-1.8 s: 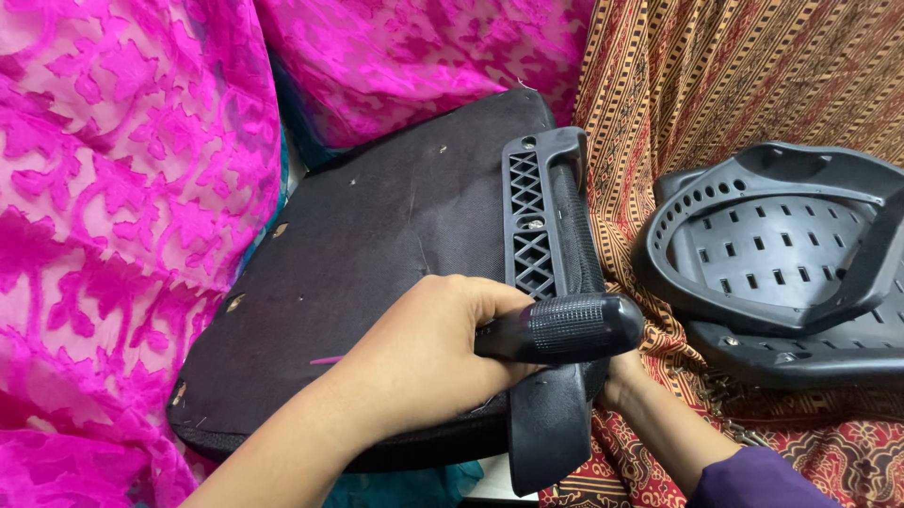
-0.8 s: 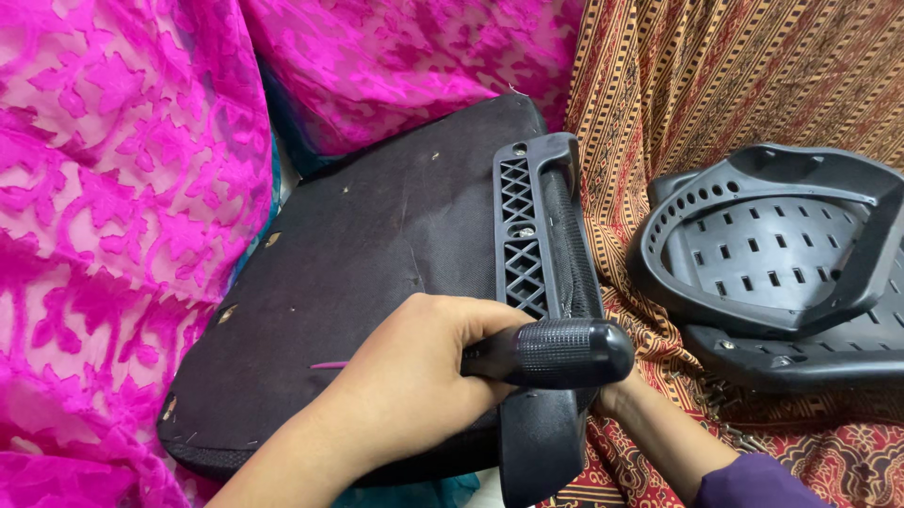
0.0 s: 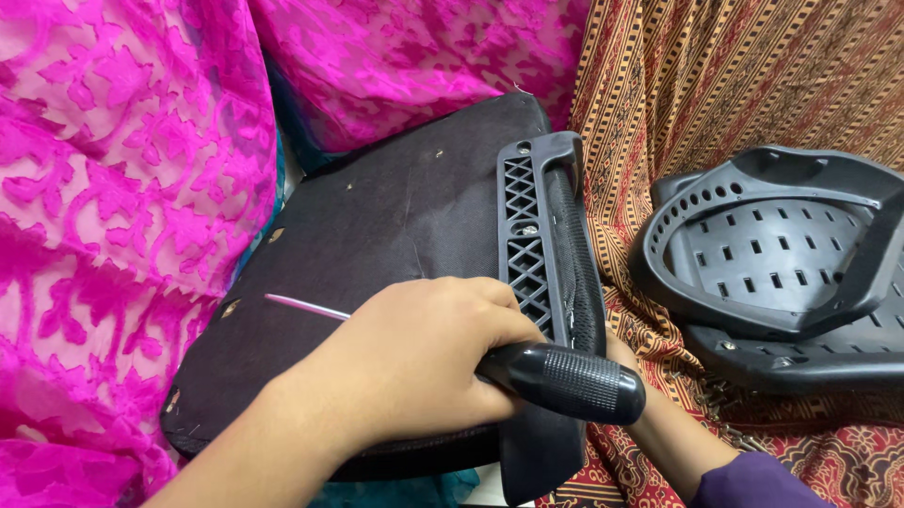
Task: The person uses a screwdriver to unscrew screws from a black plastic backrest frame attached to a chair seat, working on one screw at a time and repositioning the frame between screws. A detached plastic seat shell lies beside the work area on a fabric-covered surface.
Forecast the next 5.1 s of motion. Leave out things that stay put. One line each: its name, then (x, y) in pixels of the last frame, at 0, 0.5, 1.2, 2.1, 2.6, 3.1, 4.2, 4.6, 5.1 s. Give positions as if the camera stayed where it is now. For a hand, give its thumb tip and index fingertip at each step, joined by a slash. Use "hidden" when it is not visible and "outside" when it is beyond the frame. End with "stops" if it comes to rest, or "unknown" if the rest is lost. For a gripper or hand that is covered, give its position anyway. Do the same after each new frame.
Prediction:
black-handled screwdriver: (497, 365) (514, 328) (489, 332) (463, 368) (453, 361) (419, 316) (461, 339) (493, 354) (470, 322)
black padded chair seat: (384, 279) (388, 278) (382, 281) (385, 310) (379, 295) (355, 282) (358, 291) (365, 301) (363, 307)
black plastic lattice armrest frame: (537, 285) (540, 276) (541, 276) (536, 311) (537, 287) (511, 247) (537, 261) (539, 251) (540, 251)
silver screw: hidden hidden hidden hidden hidden (503, 338) (545, 352) (542, 357) (537, 364)
left hand: (506, 396)/(526, 361) (533, 366)/(541, 339) (517, 367)/(521, 333) (489, 397)/(506, 354) (485, 384)/(486, 343) (485, 342)/(466, 304) (534, 383)/(506, 329) (554, 402)/(553, 318) (511, 360)/(508, 310)
right hand: (580, 319)/(548, 332) (550, 337)/(540, 335) (553, 336)/(545, 336) (593, 353)/(589, 323) (599, 283)/(560, 298) (575, 236)/(526, 255) (543, 283)/(520, 301) (558, 281)/(532, 287) (551, 280)/(533, 293)

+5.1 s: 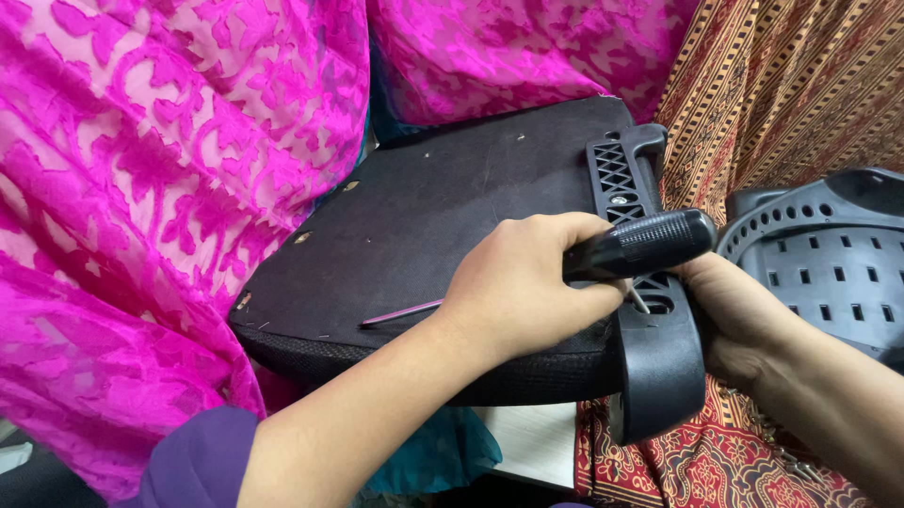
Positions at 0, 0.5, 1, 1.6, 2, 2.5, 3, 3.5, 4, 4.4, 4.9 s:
black-handled screwdriver: (582, 261) (508, 221) (525, 261) (538, 284) (533, 286) (536, 282) (578, 273) (613, 317) (584, 292) stops
black padded chair seat: (462, 254) (438, 248) (436, 233) (448, 250) (452, 252) (453, 254) (450, 253) stops
black plastic lattice armrest frame: (631, 224) (631, 249) (614, 230) (642, 254) (641, 265) (638, 263) (636, 256) (622, 253) stops
silver screw: (638, 301) (547, 262) (545, 317) (554, 335) (546, 338) (545, 331) (602, 302) hidden hidden hidden hidden
left hand: (619, 292)/(614, 257) (538, 242)/(539, 223) (532, 291)/(563, 276) (543, 310)/(575, 293) (539, 312)/(560, 300) (542, 306)/(564, 284) (590, 294)/(604, 268) (599, 319)/(608, 311) (609, 321)/(607, 292) (592, 320)/(627, 289) (597, 320)/(629, 288)
right hand: (639, 251)/(617, 263) (630, 287)/(620, 298) (632, 244)/(586, 268) (653, 280)/(637, 309) (655, 292)/(640, 313) (657, 288)/(639, 303) (688, 303)/(665, 299) (646, 282)/(627, 300) (654, 287)/(633, 299) (651, 284)/(627, 299) (651, 291)/(629, 297)

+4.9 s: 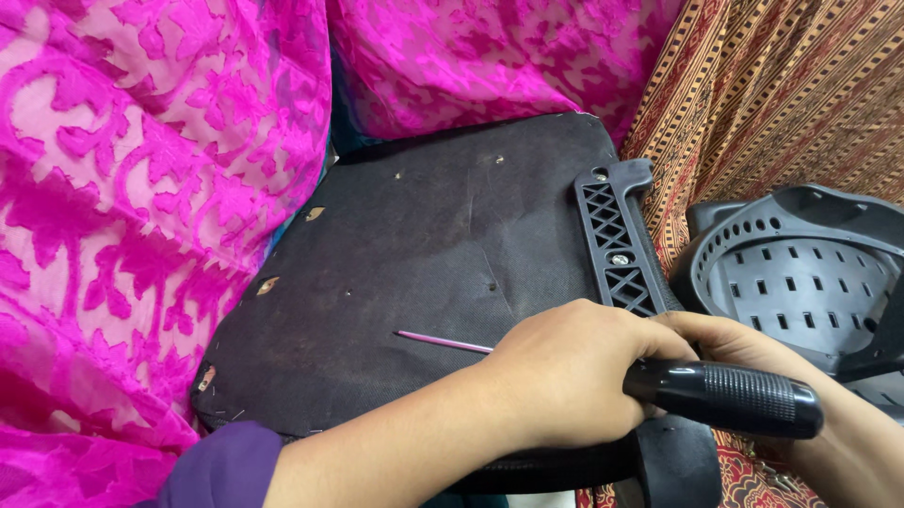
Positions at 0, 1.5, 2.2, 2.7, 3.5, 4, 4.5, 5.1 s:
black-handled screwdriver: (644, 381) (639, 368) (626, 364) (623, 359) (626, 354) (618, 345) (630, 360) (623, 358)
left hand: (666, 418)/(693, 373) (679, 419)/(672, 365) (670, 421)/(654, 367) (668, 415)/(665, 360) (672, 417)/(673, 364) (676, 415)/(664, 360) (670, 412)/(649, 355) (662, 409)/(645, 359)
right hand: (669, 337)/(642, 340) (661, 338)/(635, 330) (662, 319)/(642, 329) (664, 324)/(647, 323) (659, 324)/(644, 325) (650, 320)/(637, 322) (651, 326)/(627, 330) (649, 328)/(626, 324)

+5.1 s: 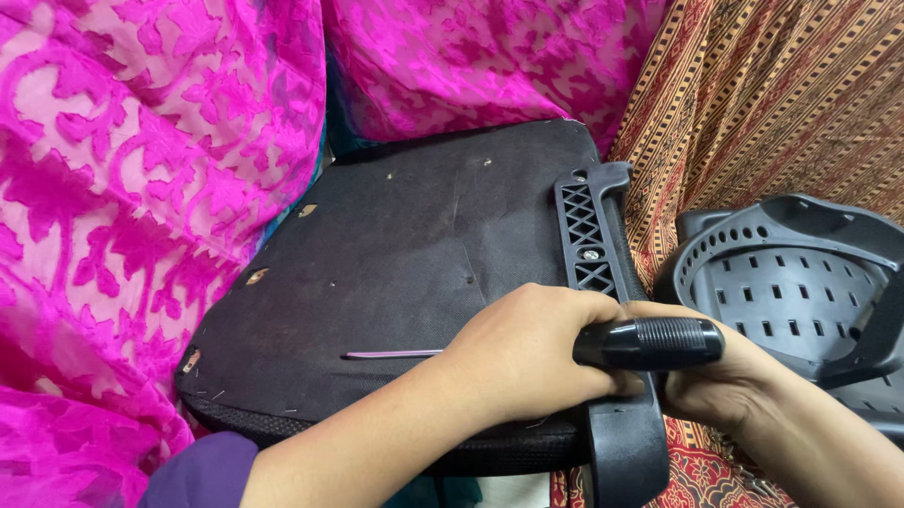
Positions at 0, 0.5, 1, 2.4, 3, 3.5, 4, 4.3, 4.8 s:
black-handled screwdriver: (593, 346) (597, 343) (599, 348) (613, 360) (601, 346) (599, 343) (618, 347) (624, 342) (603, 363)
left hand: (628, 393)/(615, 347) (632, 396)/(621, 341) (634, 396)/(621, 349) (612, 394)/(638, 362) (631, 390)/(625, 342) (611, 391)/(617, 340) (649, 397)/(611, 356) (628, 398)/(640, 338) (597, 383)/(637, 362)
right hand: (628, 324)/(607, 320) (632, 315)/(616, 318) (632, 312)/(613, 322) (619, 320)/(597, 336) (629, 318)/(604, 322) (625, 314)/(602, 330) (619, 313)/(612, 326) (629, 314)/(610, 324) (615, 307)/(592, 325)

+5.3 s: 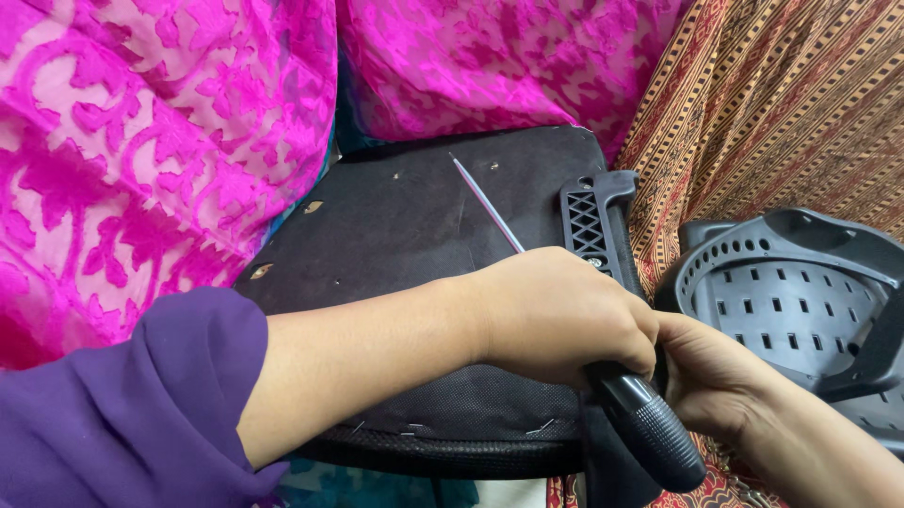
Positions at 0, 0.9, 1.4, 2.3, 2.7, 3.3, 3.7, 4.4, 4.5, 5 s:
black-handled screwdriver: (605, 375) (602, 367) (592, 355) (629, 349) (649, 365) (623, 359) (621, 362) (601, 345) (605, 353) (591, 299)
left hand: (599, 382)/(626, 382) (583, 390)/(635, 377) (592, 392)/(625, 370) (620, 397)/(618, 366) (627, 391)/(640, 364) (605, 398)/(623, 364) (612, 401)/(642, 365) (648, 421)/(641, 346) (649, 449)/(632, 352) (649, 344)/(619, 287)
right hand: (617, 322)/(595, 334) (616, 320)/(592, 336) (612, 316)/(589, 337) (631, 330)/(620, 328) (620, 330)/(613, 338) (622, 327)/(605, 335) (621, 318)/(602, 329) (642, 315)/(610, 306) (655, 300)/(612, 301) (645, 316)/(609, 318)

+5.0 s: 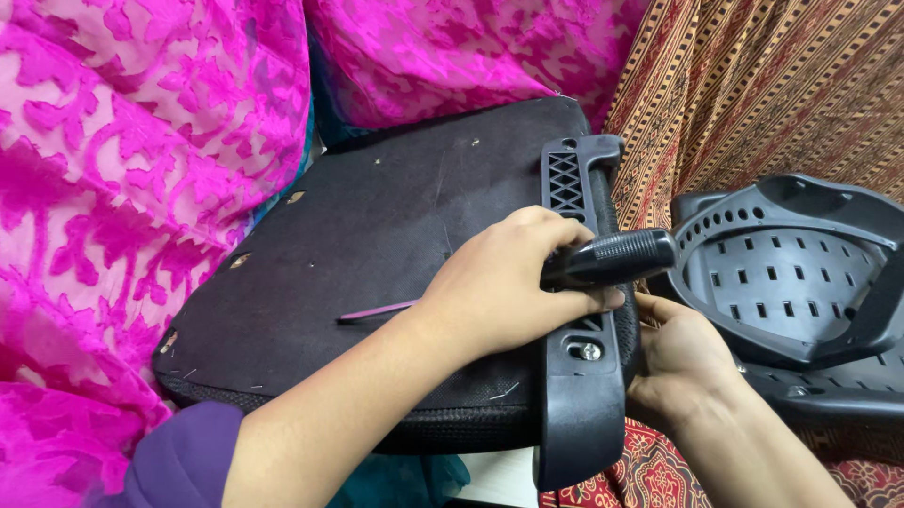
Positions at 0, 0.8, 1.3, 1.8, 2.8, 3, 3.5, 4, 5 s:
black-handled screwdriver: (562, 268) (530, 241) (537, 139) (580, 33) (688, 47) (699, 49) (675, 20) (687, 35) (694, 42)
left hand: (618, 306)/(590, 254) (578, 261)/(554, 228) (578, 152)/(568, 107) outside outside outside outside outside outside
right hand: (630, 287)/(594, 292) (611, 281)/(576, 269) (605, 286)/(572, 276) (607, 286)/(572, 279) (606, 287)/(570, 281) (604, 284)/(567, 278) (606, 284)/(568, 277) stops

